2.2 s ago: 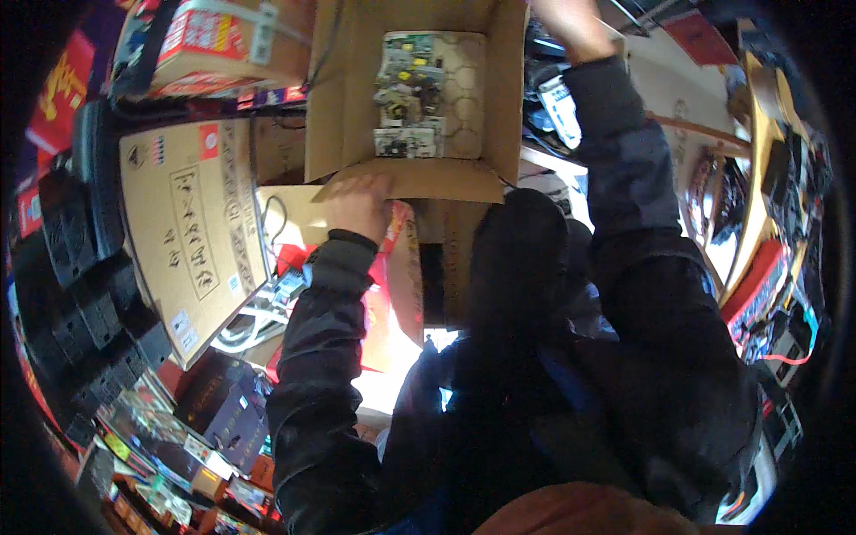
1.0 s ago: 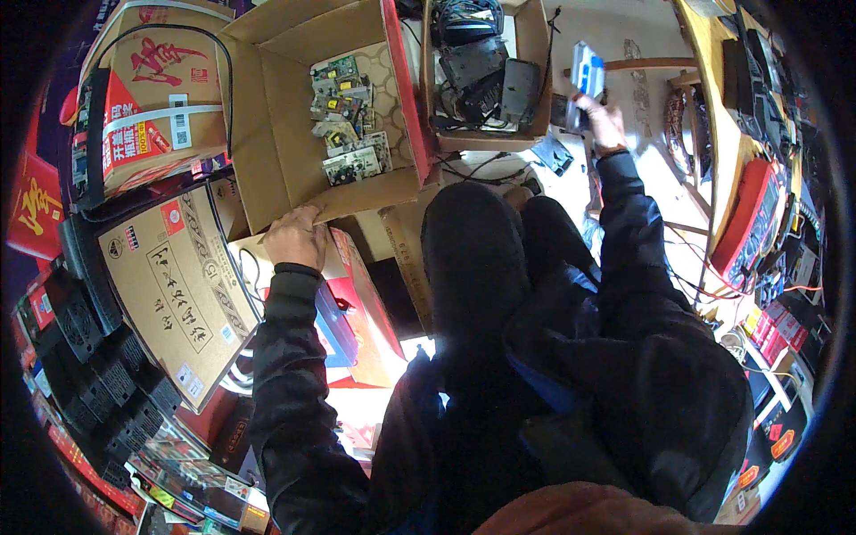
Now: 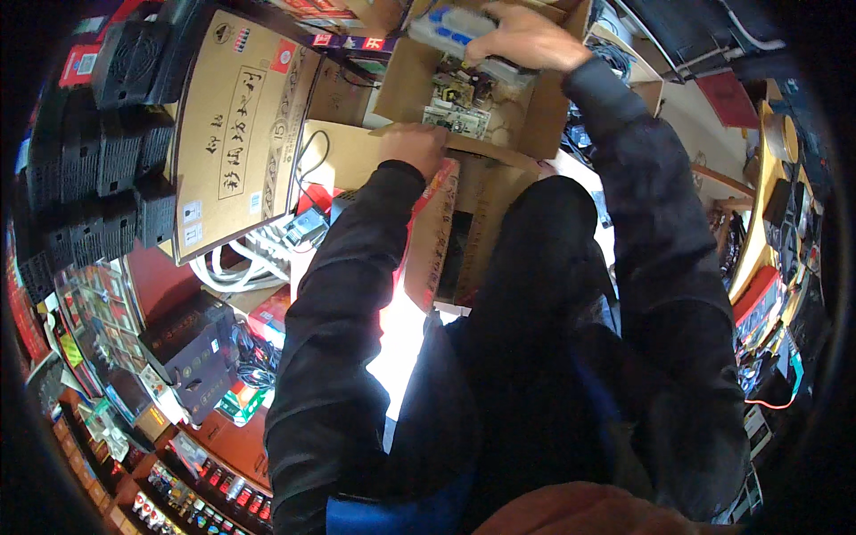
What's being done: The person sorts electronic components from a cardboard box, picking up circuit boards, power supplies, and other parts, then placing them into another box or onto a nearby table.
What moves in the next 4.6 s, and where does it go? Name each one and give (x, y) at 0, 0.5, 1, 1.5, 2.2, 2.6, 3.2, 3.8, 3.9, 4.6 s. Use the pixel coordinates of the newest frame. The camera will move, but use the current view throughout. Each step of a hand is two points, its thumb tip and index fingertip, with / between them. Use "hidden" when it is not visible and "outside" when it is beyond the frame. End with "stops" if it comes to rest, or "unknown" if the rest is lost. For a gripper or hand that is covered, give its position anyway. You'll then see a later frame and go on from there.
silver power supply with blue labels: (461, 35) (456, 82) (442, 98) (451, 97) stops
small black power adapter: (606, 142) (606, 142) (606, 142) (606, 142) (615, 133) (633, 149) (626, 158) (627, 121) stops
black ribbed inverter with white lettering: hidden hidden hidden hidden hidden hidden hidden (573, 122) (572, 121) (653, 154)
large open cardboard box with red side: (471, 87) (481, 68) (489, 70) (493, 71) (489, 67) (492, 65) (490, 72) (491, 71) (491, 69) (495, 57)
left hand: (441, 150)/(439, 143) (447, 163)/(444, 144) (432, 166)/(435, 146) (419, 158)/(432, 140) (417, 156)/(428, 141) (419, 155)/(429, 138) (424, 147)/(438, 132) (419, 155)/(431, 138) (419, 155)/(431, 138) (422, 142)/(429, 130)
right hand: (478, 57)/(490, 22) (442, 99)/(485, 78) (430, 102)/(447, 94) (622, 120)/(618, 117) (598, 142)/(602, 128) (649, 177)/(657, 161) (640, 173)/(646, 171) (561, 140)/(568, 142) (561, 140)/(568, 142) (676, 218)/(665, 206)

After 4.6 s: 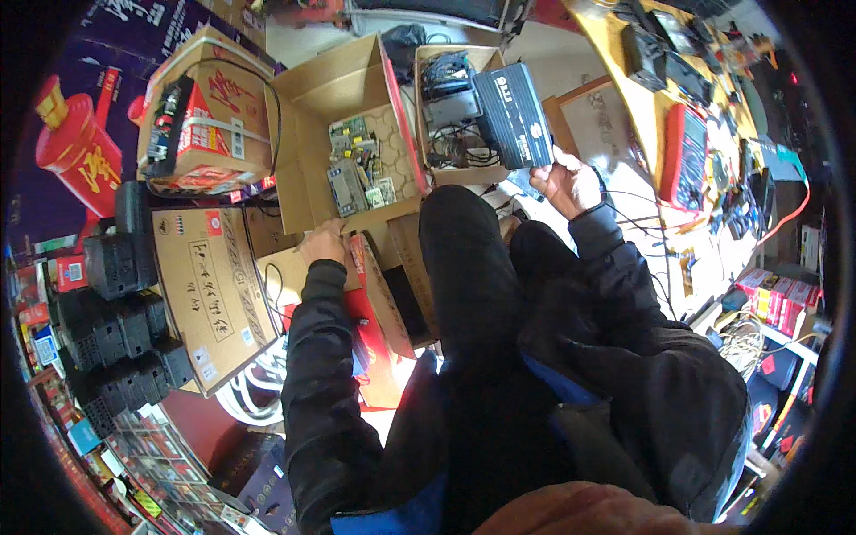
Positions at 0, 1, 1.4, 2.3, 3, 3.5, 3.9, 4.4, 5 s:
black ribbed inverter with white lettering: (512, 116) (453, 154) (454, 158) hidden hidden hidden hidden hidden hidden
large black charger with white label: (452, 107) (452, 107) (452, 107) (557, 131) (559, 190) (594, 219) (606, 234) (565, 186) (468, 135)
left hand: (341, 233)/(341, 222) (350, 254)/(354, 226) (355, 256)/(357, 225) (364, 233)/(362, 208) (525, 204)/(530, 187) (566, 229)/(568, 210) (552, 237)/(554, 210) (381, 197)/(349, 173) (349, 233)/(351, 221)
right hand: (558, 150)/(542, 149) (470, 155)/(476, 158) (479, 144)/(494, 130) (597, 156)/(580, 142) (614, 225)/(597, 213) (584, 269)/(619, 218) (576, 282)/(615, 220) (570, 203)/(559, 202) (472, 143)/(490, 121)

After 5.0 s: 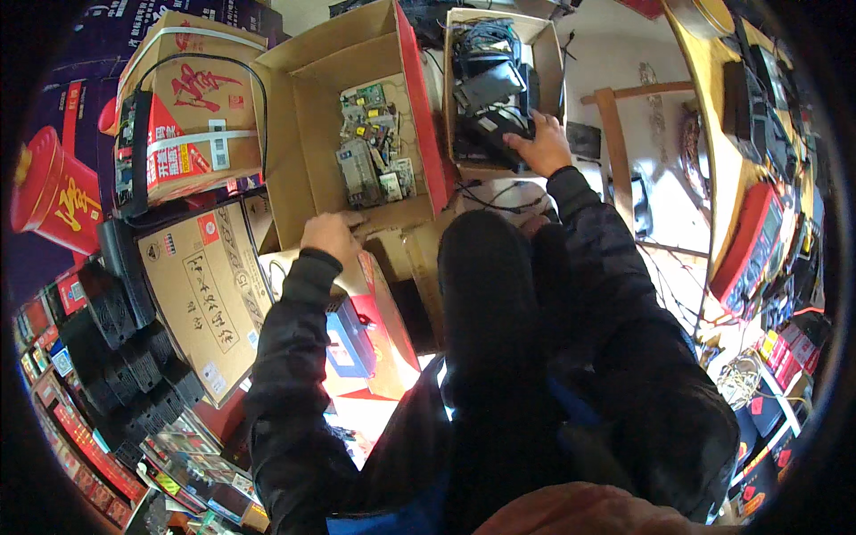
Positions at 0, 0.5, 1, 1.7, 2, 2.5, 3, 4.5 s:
flat black adapter with small sticker: hidden (484, 65) (481, 65) (513, 83) (539, 73) (583, 94) (500, 53) (520, 44)
left hand: (358, 236)/(361, 220) (362, 260)/(371, 231) (362, 256)/(368, 232) (359, 255)/(368, 232) (360, 257)/(367, 233) (361, 250)/(368, 228) (360, 249)/(368, 228) (364, 255)/(369, 229)
right hand: (508, 137)/(533, 111) (516, 106)/(521, 89) (492, 72)/(496, 45) (540, 89)/(537, 90) (570, 88)/(563, 89) (602, 117)/(597, 110) (557, 113)/(560, 100) (545, 50)/(547, 25)

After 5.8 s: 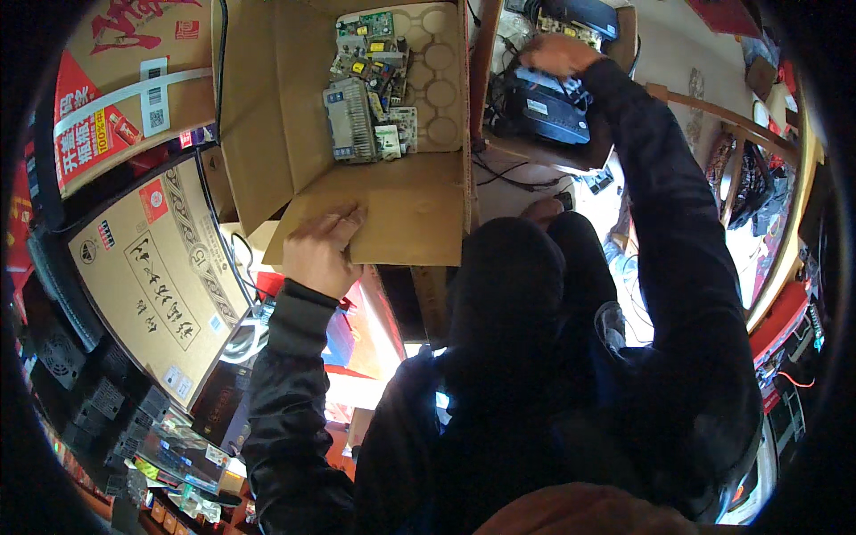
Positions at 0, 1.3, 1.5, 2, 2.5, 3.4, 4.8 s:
green and tan circuit board with cable: (568, 29) (545, 17) (593, 22) (680, 23) outside (391, 2) (422, 35)
large open cardboard box with red side: (358, 100) (361, 104) (362, 103) (358, 92) (355, 77) (361, 114) (362, 93)
left hand: (350, 242)/(364, 207) (355, 239)/(366, 208) (357, 237)/(367, 203) (363, 217)/(369, 190) (363, 207)/(366, 186) (377, 222)/(374, 211) (349, 237)/(363, 207)
right hand: (525, 60)/(536, 64) (556, 30)/(549, 8) (600, 25)/(613, 11) (748, 82)/(742, 67) (724, 61)/(715, 48) (396, 4)/outside (549, 89)/(550, 42)

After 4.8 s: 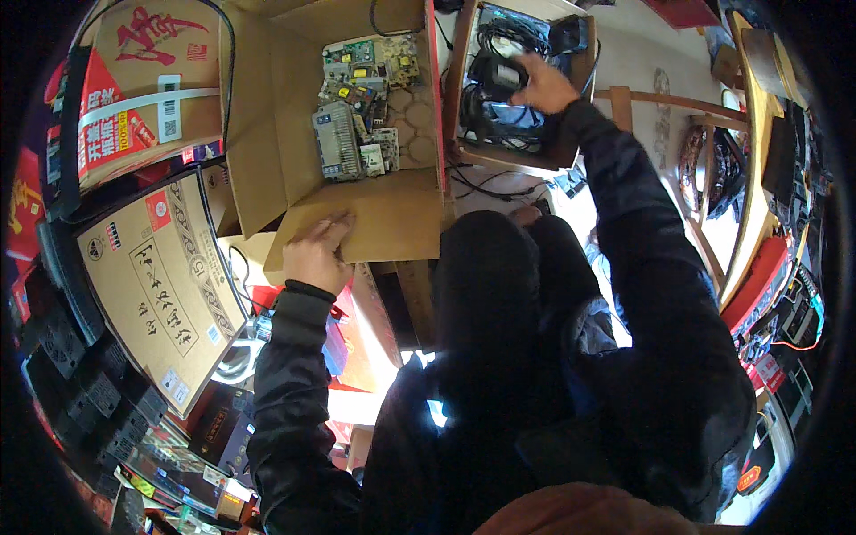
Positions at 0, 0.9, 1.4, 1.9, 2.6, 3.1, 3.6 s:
long green circuit board: hidden hidden hidden hidden hidden (525, 64) (660, 68)
black charger with pale label: (500, 74) (531, 56) hidden hidden hidden hidden hidden
glossy black charger: (511, 120) (506, 110) (536, 64) (547, 55) stops
left hand: (340, 245)/(351, 216) (341, 243)/(347, 216) (345, 245)/(350, 215) (343, 247)/(350, 219) (348, 245)/(354, 215) (348, 243)/(354, 213) (352, 221)/(351, 198)
right hand: (517, 102)/(516, 59) (533, 127)/(525, 89) (540, 75)/(540, 73) (510, 81)/(509, 62) (510, 73)/(504, 67) (554, 59)/(552, 56) (746, 166)/(738, 151)

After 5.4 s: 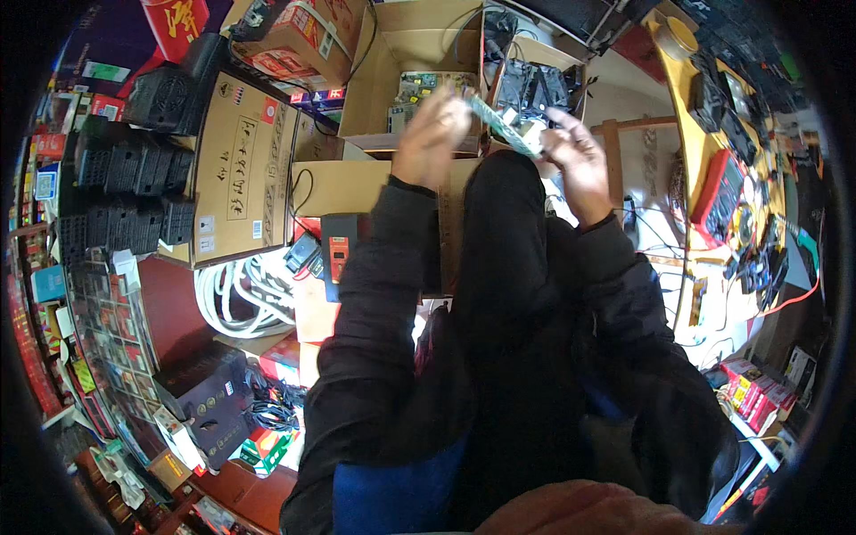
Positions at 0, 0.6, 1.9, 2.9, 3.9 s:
long green circuit board: (500, 126) (462, 91) (450, 90) stops
glossy black charger: (555, 92) (555, 92) (555, 92) (553, 91) (528, 140)
large open cardboard box with red side: (415, 83) (417, 97) (421, 102) (421, 93) (421, 90)
left hand: (446, 117)/(452, 86) (427, 154)/(418, 147) (398, 181)/(419, 161) (401, 188)/(419, 164) (398, 189)/(417, 164)
right hand: (549, 143)/(547, 115) (445, 83)/(451, 78) (526, 157)/(531, 145) (548, 111)/(561, 104) (534, 109)/(546, 112)

